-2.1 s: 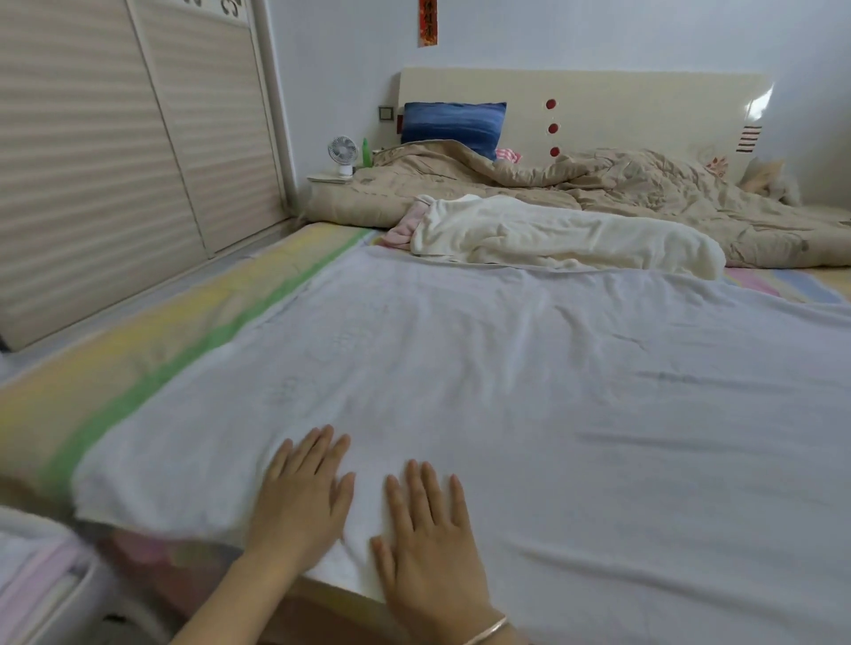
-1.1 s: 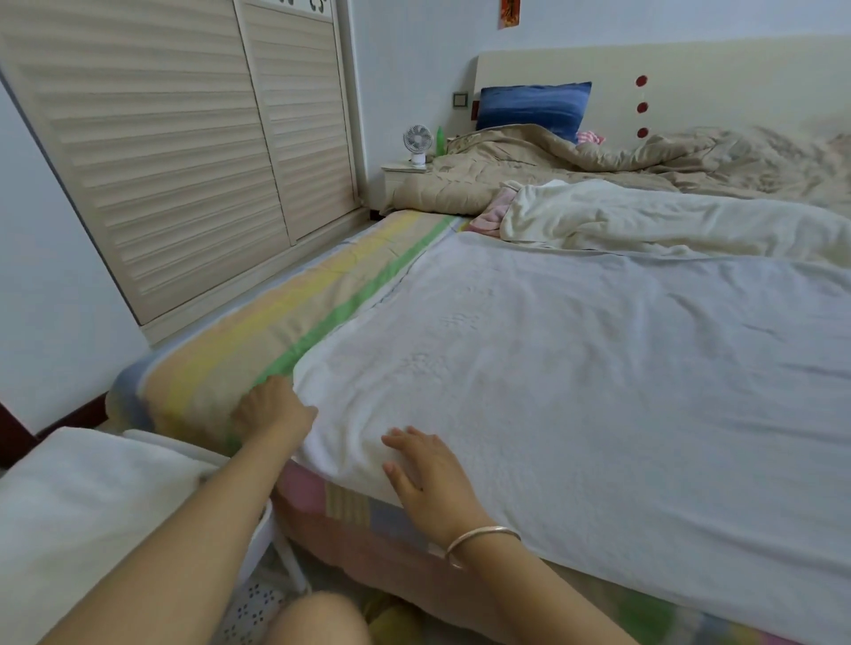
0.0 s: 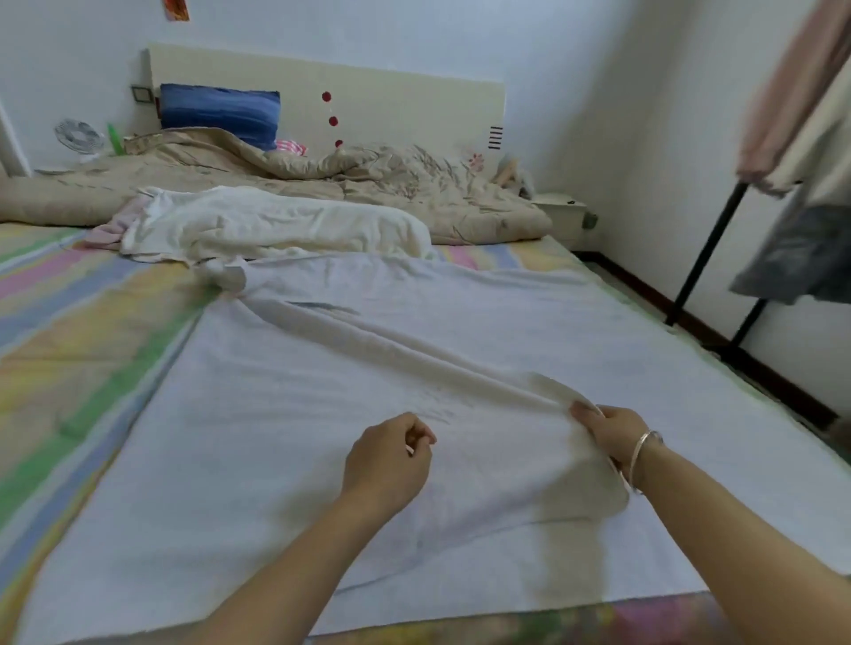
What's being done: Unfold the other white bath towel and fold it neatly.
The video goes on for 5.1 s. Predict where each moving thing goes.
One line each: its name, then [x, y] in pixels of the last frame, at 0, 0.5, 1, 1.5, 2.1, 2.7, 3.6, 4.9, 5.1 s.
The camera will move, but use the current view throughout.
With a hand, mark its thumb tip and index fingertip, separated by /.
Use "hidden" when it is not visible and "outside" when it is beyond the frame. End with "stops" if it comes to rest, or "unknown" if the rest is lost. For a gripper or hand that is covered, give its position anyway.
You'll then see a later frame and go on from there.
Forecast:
white bath towel: [425, 406] [443, 405] [470, 387] [522, 379] [585, 362] [606, 381] [539, 398] [565, 427] [566, 428]
left hand: [425, 435]/[436, 442] [584, 486]/[593, 486] [663, 451]/[656, 451] [675, 385]/[681, 395] [656, 372]/[662, 374] [713, 382]/[718, 380] [743, 515]/[717, 481] outside/[240, 613] outside
right hand: [572, 404]/[570, 420] [797, 468]/[808, 501] [840, 501]/outside [814, 482]/[835, 513] [812, 480]/[823, 507] outside outside [450, 613]/[450, 615] [448, 641]/[444, 639]

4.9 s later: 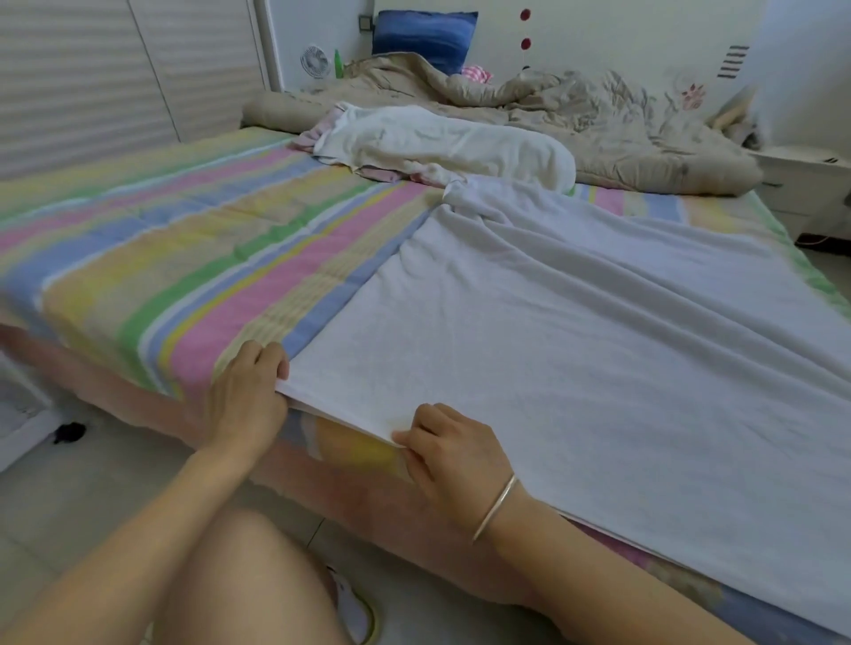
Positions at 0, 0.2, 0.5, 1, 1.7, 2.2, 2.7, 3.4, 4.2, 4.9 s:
white bath towel: [585, 352] [593, 359] [602, 350] [617, 341] [593, 292] [567, 276] [567, 292] [586, 293] [586, 264] [587, 264]
left hand: [255, 399]/[276, 378] [251, 418]/[276, 403] [359, 359]/[365, 342] [585, 323]/[608, 310] [639, 287]/[646, 283] [642, 281]/[647, 280] [679, 288]/[684, 290] [756, 280]/[752, 259] [692, 240]/[691, 234] [682, 244]/[690, 238]
right hand: [409, 448]/[409, 451] [405, 472]/[402, 467] [498, 422]/[485, 399] [714, 390]/[684, 360] [649, 275]/[643, 291] [702, 217]/[695, 227] [759, 272]/[766, 272] [790, 277]/[784, 273] [741, 227]/[756, 230] [750, 229]/[759, 227]

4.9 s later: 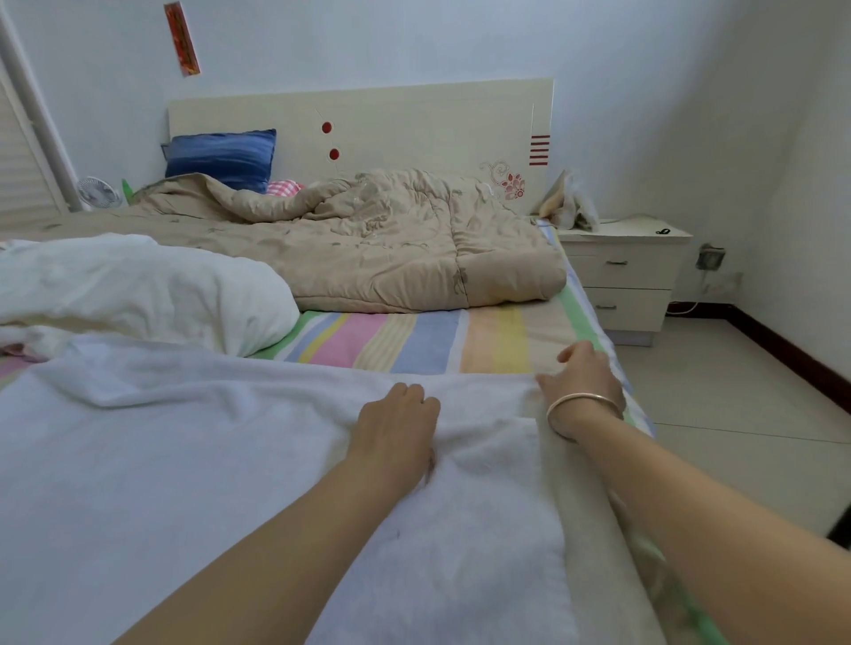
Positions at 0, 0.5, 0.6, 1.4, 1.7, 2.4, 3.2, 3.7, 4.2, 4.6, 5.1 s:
white bath towel: [253, 499] [250, 529] [249, 533] [340, 487] [345, 504] outside hidden hidden hidden hidden hidden
left hand: [418, 431]/[429, 417] [392, 472]/[386, 478] [370, 450]/[387, 446] [428, 378]/[425, 376] [413, 379]/[424, 367] unknown
right hand: [546, 369]/[559, 362] [433, 462]/[469, 479] [440, 485]/[471, 481] [551, 378]/[557, 387] [536, 374]/[563, 387] outside outside outside outside outside [677, 639]/[691, 637]

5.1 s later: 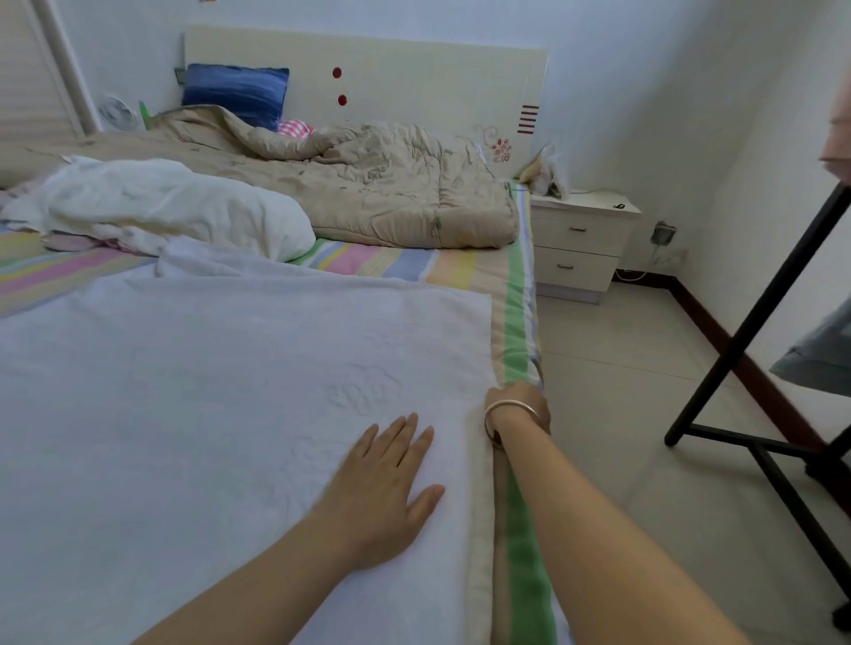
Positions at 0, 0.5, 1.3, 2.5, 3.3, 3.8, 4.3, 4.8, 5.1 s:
white bath towel: [233, 452] [152, 454] [152, 454] [158, 323] [148, 302] [176, 317] [241, 338] [237, 340] [227, 344]
left hand: [439, 482]/[433, 414] [267, 443]/[298, 384] [102, 328]/[112, 307] [102, 294]/[120, 276] [119, 315]/[136, 312] [120, 317]/[135, 318] [110, 293]/[125, 275] [107, 293]/[120, 273] [117, 299]/[128, 283]
right hand: [497, 390]/[509, 399] [352, 404]/[385, 382] [157, 328]/[193, 309] [180, 256]/[207, 258] [184, 231]/[192, 237] [205, 239]/[216, 235] [264, 241]/[273, 252] [250, 250]/[278, 262] [244, 242]/[259, 246]

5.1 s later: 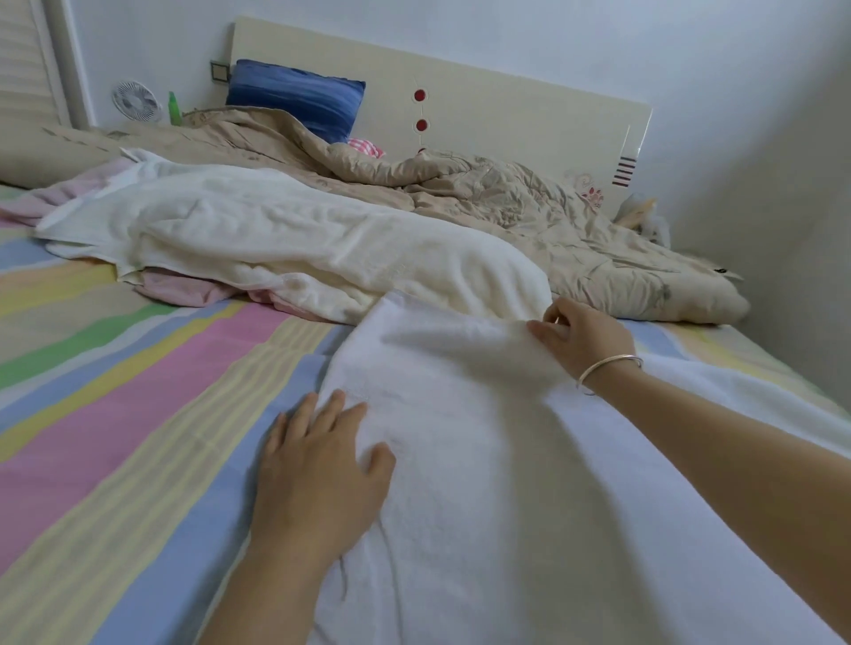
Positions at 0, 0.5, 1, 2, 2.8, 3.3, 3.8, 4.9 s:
white bath towel: [572, 512] outside hidden hidden outside hidden hidden outside
left hand: [388, 430]/[366, 386] [240, 590]/[212, 415] outside unknown
right hand: [531, 319]/[551, 327] outside unknown

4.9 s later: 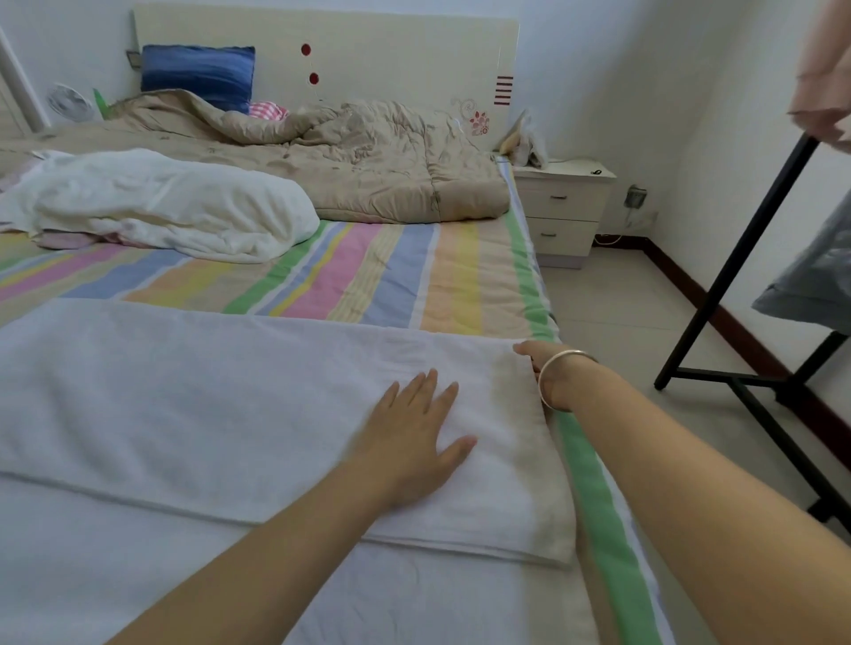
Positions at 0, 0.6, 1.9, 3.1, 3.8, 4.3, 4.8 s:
white bath towel: [266, 479] [243, 481] outside [264, 421] [270, 419] [285, 416] [273, 412]
left hand: [470, 431]/[453, 374] [424, 421]/[429, 384] outside [277, 346]/[272, 349] [255, 361]/[259, 357] [250, 345]/[261, 341] [263, 383]/[286, 363]
right hand: [510, 350]/[510, 363] [451, 377]/[482, 336] outside [428, 360]/[438, 365] [536, 390]/[542, 395] [519, 371]/[536, 370] [360, 415]/[397, 382]

